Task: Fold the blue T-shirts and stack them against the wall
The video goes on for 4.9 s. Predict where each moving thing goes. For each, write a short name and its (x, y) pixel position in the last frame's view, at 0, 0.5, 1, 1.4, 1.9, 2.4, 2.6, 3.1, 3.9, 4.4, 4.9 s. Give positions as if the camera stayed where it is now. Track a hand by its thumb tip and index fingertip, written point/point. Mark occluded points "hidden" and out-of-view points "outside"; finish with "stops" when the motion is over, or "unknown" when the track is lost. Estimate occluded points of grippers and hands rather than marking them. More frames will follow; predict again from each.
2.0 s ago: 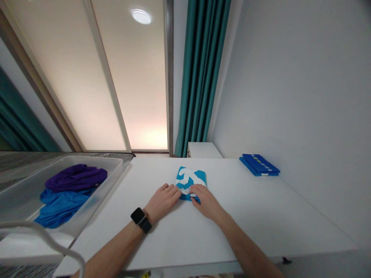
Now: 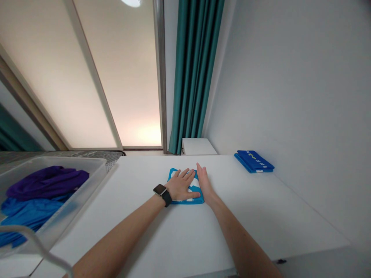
left hand: (200, 195)/(197, 174) (191, 180)/(192, 170) (175, 185)/(176, 171) (177, 190)/(176, 171) (170, 186)/(172, 171) (166, 177)/(169, 170) (166, 169)/(169, 169) (172, 167)/(170, 173) (167, 193)/(175, 183) (171, 189)/(171, 184) (164, 184)/(167, 178)

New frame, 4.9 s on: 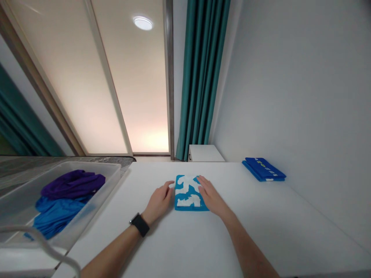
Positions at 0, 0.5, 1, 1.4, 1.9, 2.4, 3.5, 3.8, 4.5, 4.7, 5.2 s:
left hand: (173, 189)/(176, 184) (184, 201)/(187, 185) (171, 187)/(175, 180) (170, 188)/(173, 178) (200, 199)/(202, 180) (203, 203)/(203, 182) (203, 193)/(203, 176) (187, 193)/(190, 175) (186, 205)/(186, 178) (186, 205)/(185, 178) unknown
right hand: (199, 188)/(196, 179) (205, 188)/(204, 180) (206, 183)/(206, 179) (214, 178)/(210, 174) (212, 181)/(204, 175) (209, 181)/(203, 175) (207, 177)/(203, 172) (207, 177)/(202, 173) (198, 184)/(198, 187) (194, 183)/(195, 188) (199, 177)/(197, 177)

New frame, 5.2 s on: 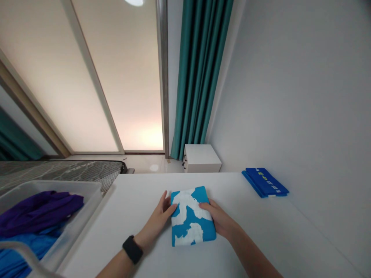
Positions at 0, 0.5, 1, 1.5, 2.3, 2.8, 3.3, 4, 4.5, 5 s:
turquoise T-shirt with white print: (192, 215) (224, 217) (246, 213) (269, 186) (271, 177) stops
right hand: (198, 205)/(195, 200) (231, 204)/(224, 200) (264, 217)/(250, 204) (288, 187)/(280, 183) (296, 185)/(291, 180) (298, 188)/(294, 182) (300, 192)/(296, 186) (297, 199)/(297, 194) (298, 200)/(295, 194) (287, 196)/(286, 182)

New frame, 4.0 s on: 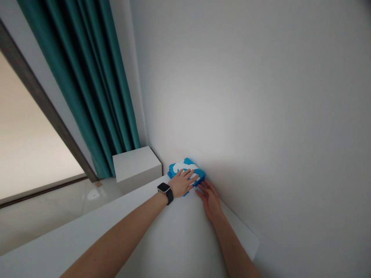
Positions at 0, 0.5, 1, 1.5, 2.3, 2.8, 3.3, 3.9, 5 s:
left hand: (193, 187)/(199, 178) (190, 177)/(190, 168) (193, 180)/(190, 168) (193, 179)/(184, 165) (185, 192)/(192, 183) (177, 178)/(176, 168) (170, 178)/(170, 168) (169, 185)/(174, 177) (172, 174)/(172, 174)
right hand: (205, 188)/(205, 182) (206, 189)/(205, 182) (200, 187)/(198, 174) (200, 189)/(198, 175) (200, 187)/(203, 175) (195, 188)/(199, 177) (197, 188)/(201, 176) (197, 189)/(199, 176) (190, 194)/(182, 185)

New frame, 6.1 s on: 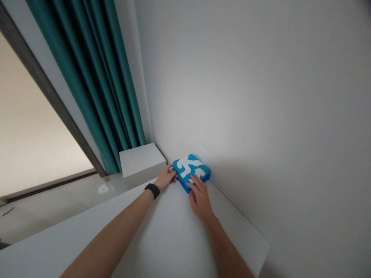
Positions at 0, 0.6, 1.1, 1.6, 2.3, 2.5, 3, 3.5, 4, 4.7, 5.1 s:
left hand: (179, 172)/(177, 168) (179, 169)/(177, 169) (179, 173)/(176, 170) (178, 167)/(175, 171) (180, 170)/(176, 169) (177, 165)/(176, 170) (179, 164)/(177, 170) (190, 174)/(185, 162) (184, 201)/(183, 182) (156, 221)/(162, 212) (118, 248)/(127, 244)
right hand: (193, 192)/(185, 183) (193, 192)/(185, 183) (193, 192)/(185, 184) (194, 192)/(185, 183) (194, 193)/(186, 184) (193, 193)/(186, 185) (195, 192)/(188, 181) (202, 186)/(201, 176) (201, 190)/(197, 178) (184, 209)/(178, 197) (147, 237)/(134, 225)

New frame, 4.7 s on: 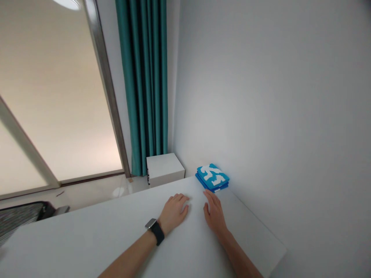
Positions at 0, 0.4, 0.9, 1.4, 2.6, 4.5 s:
left hand: (186, 207)/(190, 202) (162, 216)/(166, 217) (91, 248)/(100, 245) outside unknown
right hand: (208, 204)/(203, 192) (180, 216)/(172, 204) (129, 241)/(117, 231) outside unknown

